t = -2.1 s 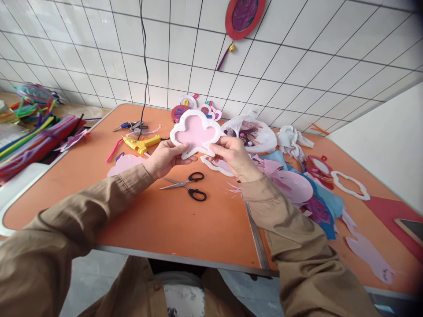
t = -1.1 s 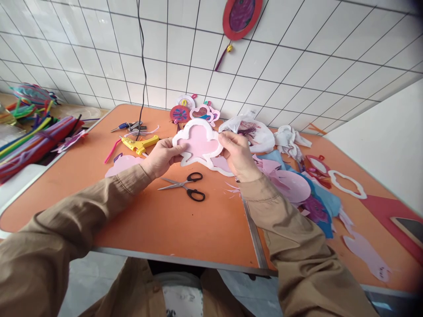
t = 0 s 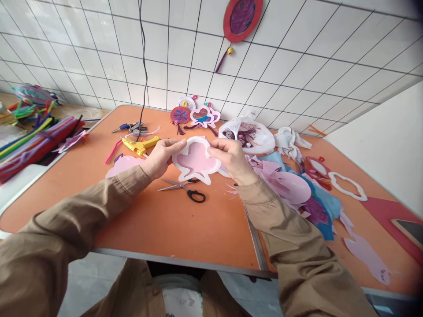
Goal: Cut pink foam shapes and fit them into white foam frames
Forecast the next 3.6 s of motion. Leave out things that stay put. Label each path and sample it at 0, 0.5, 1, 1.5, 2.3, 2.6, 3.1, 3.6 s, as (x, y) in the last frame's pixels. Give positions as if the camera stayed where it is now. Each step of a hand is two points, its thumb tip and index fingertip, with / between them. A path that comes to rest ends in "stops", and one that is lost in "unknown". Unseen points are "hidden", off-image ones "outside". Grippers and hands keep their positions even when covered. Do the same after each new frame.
white flower-shaped foam frame: (196, 158) (195, 159) (196, 155) (197, 164) (193, 175) (195, 169) (197, 158) (196, 159)
pink flower-shaped foam sheet: (196, 158) (195, 159) (196, 155) (197, 165) (193, 175) (196, 169) (197, 158) (196, 159)
left hand: (191, 137)/(186, 152) (189, 135)/(185, 149) (194, 147)/(191, 146) (201, 157)/(191, 163) (201, 167)/(182, 170) (203, 162)/(188, 168) (198, 151)/(191, 153) (196, 147)/(189, 157)
right hand: (204, 150)/(208, 155) (204, 151)/(207, 156) (207, 147)/(208, 152) (201, 151)/(199, 147) (196, 154)/(197, 162) (227, 134)/(221, 148) (203, 154)/(207, 145) (203, 155)/(205, 149)

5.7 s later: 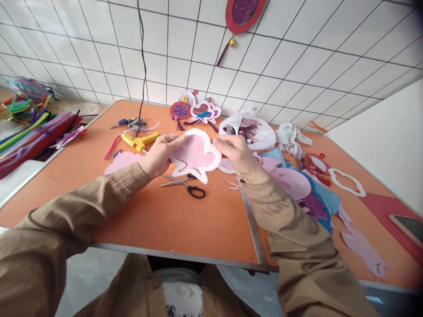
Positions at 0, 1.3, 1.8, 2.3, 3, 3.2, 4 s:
white flower-shaped foam frame: (195, 153) (198, 144) (184, 131) (180, 125) (170, 114) (169, 111) (170, 104)
pink flower-shaped foam sheet: (195, 152) (198, 144) (185, 132) (181, 125) (172, 115) (171, 112) (172, 105)
black-handled scissors: (185, 183) (185, 183) (185, 183) (184, 182) (193, 177) (204, 154) (187, 181)
left hand: (194, 135)/(183, 149) (188, 131)/(192, 141) (178, 123)/(176, 131) (174, 113)/(171, 122) (163, 104)/(163, 115) (163, 103)/(162, 113) (164, 94)/(157, 111)

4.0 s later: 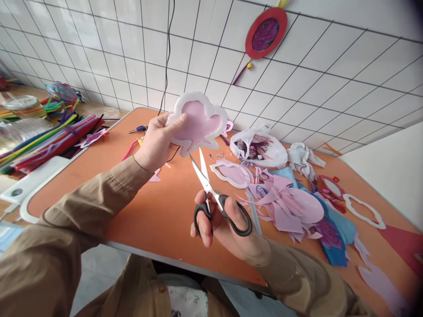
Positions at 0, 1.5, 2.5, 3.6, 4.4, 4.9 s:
white flower-shaped foam frame: (196, 122) (210, 147) (216, 168) (204, 197) stops
pink flower-shaped foam sheet: (196, 122) (211, 148) hidden (210, 162) (209, 164) (207, 168)
black-handled scissors: (211, 195) (198, 190) stops
left hand: (191, 112)/(181, 125) (209, 134)/(198, 146) unknown
right hand: (229, 193)/(197, 205) (213, 169)/(213, 176) (229, 167)/(225, 161) (218, 171)/(221, 168) (224, 166)/(226, 163) (226, 172)/(217, 164)

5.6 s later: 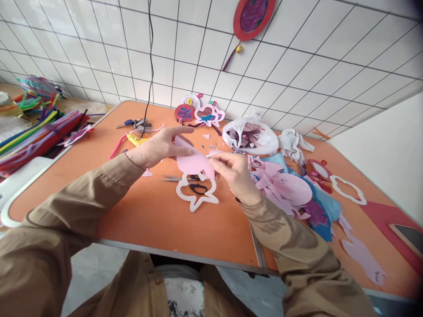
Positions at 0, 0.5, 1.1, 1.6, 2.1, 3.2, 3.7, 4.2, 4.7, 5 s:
pink flower-shaped foam sheet: (194, 159) (193, 161) (204, 145) (199, 148) (198, 147) (197, 146) stops
left hand: (196, 151)/(194, 131) (198, 148)/(194, 132) (205, 163)/(201, 161) (219, 165)/(205, 171) (216, 165)/(205, 168) (215, 165)/(203, 171) (213, 162)/(201, 169) stops
right hand: (208, 160)/(209, 171) (205, 161)/(206, 172) (215, 147)/(217, 158) (211, 152)/(214, 165) (207, 156)/(212, 169) (207, 159)/(211, 169) (206, 161)/(210, 171) stops

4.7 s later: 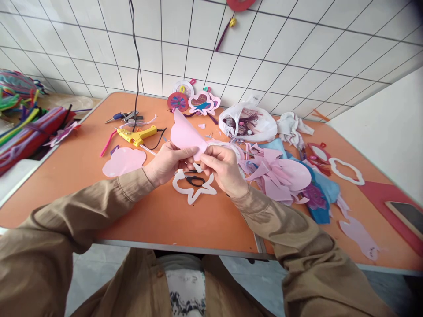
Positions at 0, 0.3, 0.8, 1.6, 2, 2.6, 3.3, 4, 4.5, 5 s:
white flower-shaped foam frame: (194, 181) (194, 181) (194, 181) (194, 179) (190, 165) (186, 142) stops
pink flower-shaped foam sheet: (187, 136) (187, 135) (191, 138) (168, 141) (150, 134) (154, 138) (138, 135) (146, 138) (151, 142) (161, 149)
black-handled scissors: (187, 177) (187, 177) (187, 177) (187, 177) (187, 177) (181, 178) (182, 158) (186, 180) (185, 179) (183, 185)
left hand: (205, 150)/(194, 160) (206, 153)/(194, 159) (204, 158)/(192, 163) (187, 155)/(175, 160) (172, 146)/(163, 151) (177, 150)/(168, 159) (164, 140)/(157, 147) (168, 148)/(160, 155) (171, 151)/(164, 159) (180, 159)/(171, 168)
right hand: (199, 156)/(204, 164) (199, 156)/(205, 163) (206, 147)/(208, 158) (200, 167)/(194, 166) (201, 160)/(194, 154) (197, 176)/(185, 172) (190, 165)/(188, 157) (190, 184)/(194, 181) (190, 184)/(189, 179) (184, 178)/(181, 173)

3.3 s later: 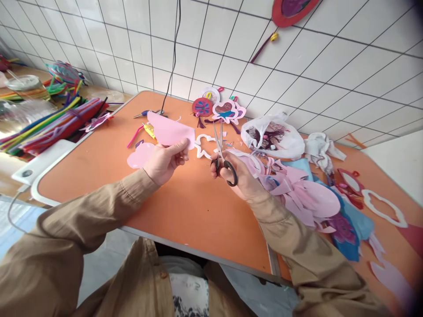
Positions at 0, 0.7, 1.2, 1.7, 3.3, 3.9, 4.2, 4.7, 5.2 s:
pink flower-shaped foam sheet: (171, 132) (178, 135) (180, 141) (188, 148) (196, 178) (199, 163) (198, 162) (209, 155) (209, 154)
black-handled scissors: (221, 160) (205, 183) (203, 182) (203, 188) stops
left hand: (195, 140)/(184, 146) (198, 148)/(186, 154) (199, 152)/(188, 158) (207, 162)/(194, 169) (201, 188)/(213, 179) (208, 165)/(199, 165) (210, 165)/(196, 167) (213, 175)/(203, 178) (213, 175)/(198, 181)
right hand: (216, 169)/(210, 161) (206, 187)/(210, 185) (206, 188)/(205, 183) (204, 180)/(200, 175) (211, 196)/(207, 208) (209, 176)/(206, 179) (202, 183)/(205, 188) (209, 173)/(211, 183) (208, 171)/(210, 181)

